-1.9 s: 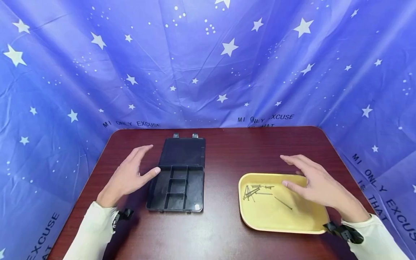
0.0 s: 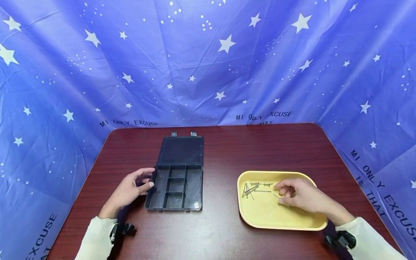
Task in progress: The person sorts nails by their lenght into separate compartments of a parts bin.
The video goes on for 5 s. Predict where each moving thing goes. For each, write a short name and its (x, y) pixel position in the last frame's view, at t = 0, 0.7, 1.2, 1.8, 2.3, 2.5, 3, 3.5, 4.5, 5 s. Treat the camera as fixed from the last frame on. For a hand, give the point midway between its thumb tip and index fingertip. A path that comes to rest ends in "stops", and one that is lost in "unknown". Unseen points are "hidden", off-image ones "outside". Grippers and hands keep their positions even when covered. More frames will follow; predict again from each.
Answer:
long metal nail: (278, 198) (276, 197) (278, 198) (278, 199) (278, 199) (280, 199) (279, 196) (277, 190) (270, 179) (251, 163)
right hand: (280, 197) (280, 200) (282, 203) (285, 202) (284, 202) (284, 201) (287, 199) (284, 193) (272, 177) (252, 161)

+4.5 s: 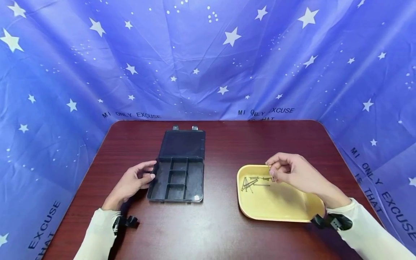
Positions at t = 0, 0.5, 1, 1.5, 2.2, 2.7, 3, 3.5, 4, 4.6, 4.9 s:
long metal nail: (271, 173) (253, 157) (243, 147) (237, 142) (186, 151) (166, 159) (163, 168) (162, 176) stops
right hand: (273, 172) (254, 155) (245, 145) (238, 140) (187, 148) (167, 157) (163, 166) (165, 169) (167, 163) (187, 155) (212, 153)

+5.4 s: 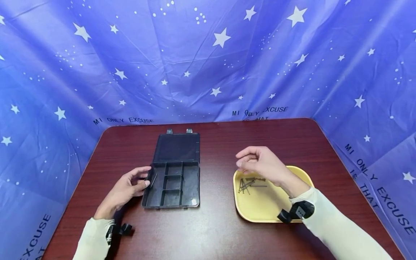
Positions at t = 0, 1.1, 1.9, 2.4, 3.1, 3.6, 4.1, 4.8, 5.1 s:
short metal nail: hidden hidden (264, 183) (264, 185) (266, 183) (265, 176) (265, 159) (257, 131) (254, 129)
right hand: (240, 163) (265, 181) (269, 188) (269, 188) (271, 183) (267, 176) (267, 157) (260, 129) (258, 125)

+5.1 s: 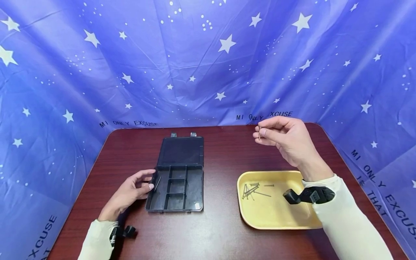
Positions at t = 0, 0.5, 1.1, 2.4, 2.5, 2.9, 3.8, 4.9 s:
short metal nail: (259, 134) (253, 133) (229, 137) (190, 185) stops
right hand: (263, 129) (257, 129) (233, 135) (196, 174) (197, 172) (210, 162) (251, 163) (266, 197)

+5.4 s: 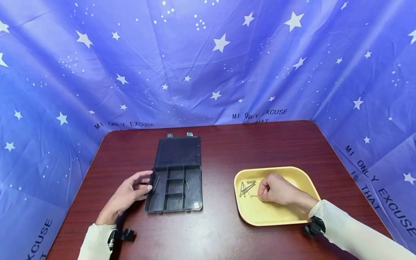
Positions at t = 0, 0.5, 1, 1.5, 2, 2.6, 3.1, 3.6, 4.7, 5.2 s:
long metal nail: (257, 196) (258, 193) (259, 186) (263, 175) (257, 155) (250, 141) (242, 144) (208, 153) (159, 182) (160, 187)
right hand: (265, 199) (266, 197) (264, 188) (264, 176) (259, 155) (252, 139) (243, 142) (208, 151) (158, 178) (165, 172)

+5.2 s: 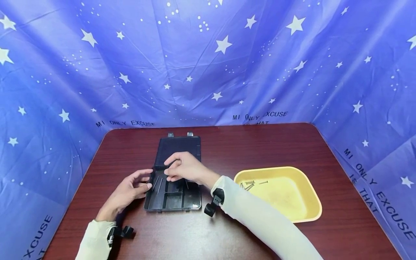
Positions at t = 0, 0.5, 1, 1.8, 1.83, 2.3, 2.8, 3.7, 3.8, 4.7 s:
short metal nail: (263, 183) (263, 183) (263, 183) (263, 183) (263, 183) (263, 183) (262, 190) (261, 188) (261, 186) (253, 156)
right hand: (166, 170) (190, 157) (231, 160) (263, 180) (264, 181) (266, 188) (267, 191) (266, 191) (266, 189) (255, 156)

